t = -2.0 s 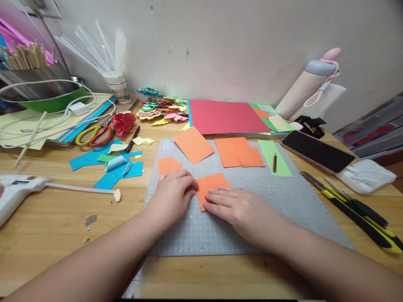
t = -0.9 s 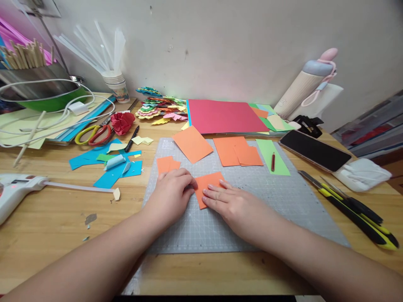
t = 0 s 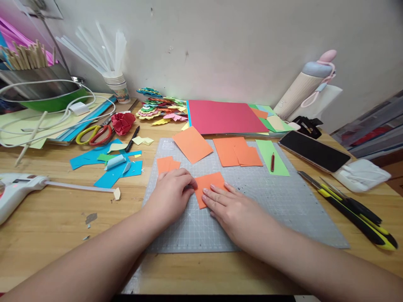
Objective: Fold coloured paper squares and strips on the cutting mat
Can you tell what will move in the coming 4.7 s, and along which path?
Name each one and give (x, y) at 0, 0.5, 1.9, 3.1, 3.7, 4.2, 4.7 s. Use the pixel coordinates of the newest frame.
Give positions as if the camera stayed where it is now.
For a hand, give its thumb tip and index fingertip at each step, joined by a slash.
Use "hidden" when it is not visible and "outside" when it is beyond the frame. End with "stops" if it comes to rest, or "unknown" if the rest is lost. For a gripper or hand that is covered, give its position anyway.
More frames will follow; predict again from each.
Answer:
orange paper sheet: (209, 187) (209, 187) (209, 187) (212, 189) (210, 189) (209, 200) (211, 220)
left hand: (190, 187)/(197, 189) (190, 188)/(196, 190) (193, 186)/(196, 189) (197, 188)/(196, 189) (198, 188)/(201, 193) (203, 188)/(202, 193) (205, 198)/(203, 208)
right hand: (216, 211)/(200, 198) (222, 214)/(201, 199) (223, 211)/(201, 198) (229, 213)/(219, 204) (224, 202)/(216, 199) (218, 185)/(213, 191) (215, 200)/(214, 207)

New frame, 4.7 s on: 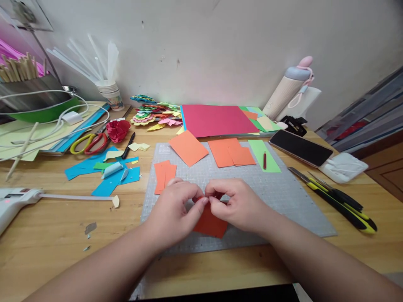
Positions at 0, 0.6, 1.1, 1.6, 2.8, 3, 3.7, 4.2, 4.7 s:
orange paper sheet: (210, 220) (202, 190) (205, 228) (218, 202) (196, 201) (200, 196) (201, 200) (209, 204) (213, 201)
left hand: (204, 199)/(202, 209) (188, 174)/(182, 186) (199, 204)/(201, 208) (189, 199)/(186, 200) (190, 174)/(185, 165) (197, 176)/(196, 171) (198, 181)/(194, 173) (204, 202)/(216, 190) (204, 201)/(205, 206)
right hand: (213, 200)/(213, 207) (231, 171)/(230, 173) (207, 205)/(213, 209) (223, 175)/(229, 183) (207, 192)/(201, 183) (211, 185)/(205, 178) (224, 189)/(210, 186) (218, 200)/(215, 207) (227, 197)/(220, 205)

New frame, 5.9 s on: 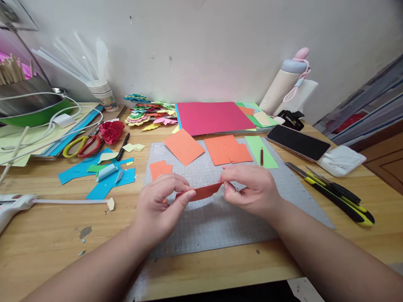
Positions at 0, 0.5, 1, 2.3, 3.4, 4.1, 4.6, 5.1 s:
orange paper sheet: (205, 192) (199, 193) (162, 186) (200, 225) (208, 193) (197, 196) (195, 212) (199, 203)
left hand: (190, 190)/(188, 197) (191, 185)/(187, 194) (156, 165)/(161, 165) (191, 202)/(193, 208) (199, 193)/(201, 177) (190, 180)/(189, 171) (191, 189)/(193, 188) (188, 198)/(198, 187)
right hand: (230, 180)/(228, 187) (209, 192)/(206, 186) (215, 239)/(204, 251) (201, 201)/(208, 207) (212, 171)/(211, 175) (207, 178)/(213, 184) (207, 185)/(208, 182) (215, 182)/(210, 180)

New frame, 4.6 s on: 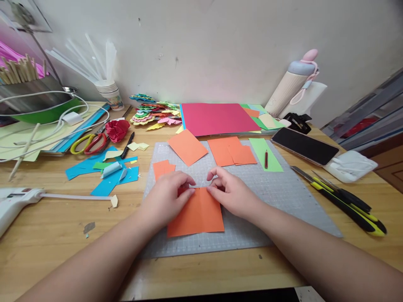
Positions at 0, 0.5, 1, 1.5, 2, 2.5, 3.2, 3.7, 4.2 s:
orange paper sheet: (197, 212) (201, 204) (201, 204) (201, 204) (199, 189) (199, 190) (190, 185) (187, 199) (185, 192)
orange paper strip: hidden hidden hidden hidden hidden hidden (208, 195) (188, 183) (168, 172)
left hand: (193, 189)/(196, 188) (190, 198)/(201, 188) (189, 199)/(201, 190) (190, 199)/(202, 189) (197, 193)/(199, 186) (195, 194)/(199, 180) (195, 194)/(199, 181) (184, 174)/(183, 156) (179, 170)/(176, 163)
right hand: (210, 186)/(210, 182) (217, 183)/(213, 181) (219, 184)/(216, 182) (218, 184)/(218, 184) (213, 174)/(218, 173) (216, 181)/(219, 181) (219, 195)/(222, 191) (211, 191)/(212, 186) (203, 198)/(193, 183)

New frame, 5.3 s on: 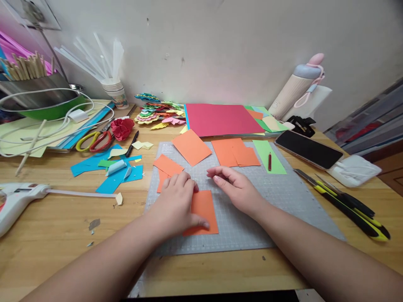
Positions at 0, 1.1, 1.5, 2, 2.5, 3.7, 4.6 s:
orange paper sheet: (201, 212) (212, 174) (198, 183) stops
left hand: (207, 227)/(197, 194) (193, 177)/(189, 162) (195, 195)/(195, 201) (200, 191)/(196, 202) (199, 191)/(203, 196) (200, 206)/(208, 203) (198, 208)/(211, 204)
right hand: (214, 178)/(208, 174) (217, 181)/(214, 178) (211, 199)/(214, 200) (215, 189)/(216, 194) (222, 191)/(209, 196) stops

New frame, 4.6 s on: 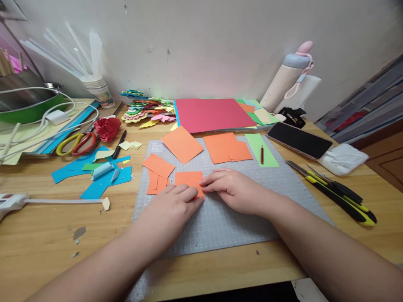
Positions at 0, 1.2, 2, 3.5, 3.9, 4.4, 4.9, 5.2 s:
orange paper sheet: (190, 182) (190, 182) (189, 186) (190, 186) (200, 166) (184, 174) (189, 166) (185, 182)
left hand: (190, 208)/(203, 203) (192, 209)/(204, 204) (184, 218)/(198, 197) (180, 199)/(177, 201) (196, 180)/(191, 188) (182, 179)/(178, 170) (191, 183)/(186, 191) (203, 200)/(206, 204)
right hand: (215, 188)/(199, 194) (216, 197)/(204, 205) (213, 202)/(213, 210) (211, 188)/(205, 193) (217, 168)/(202, 179) (208, 186)/(211, 196) (209, 172)/(206, 173) (204, 183)/(196, 194)

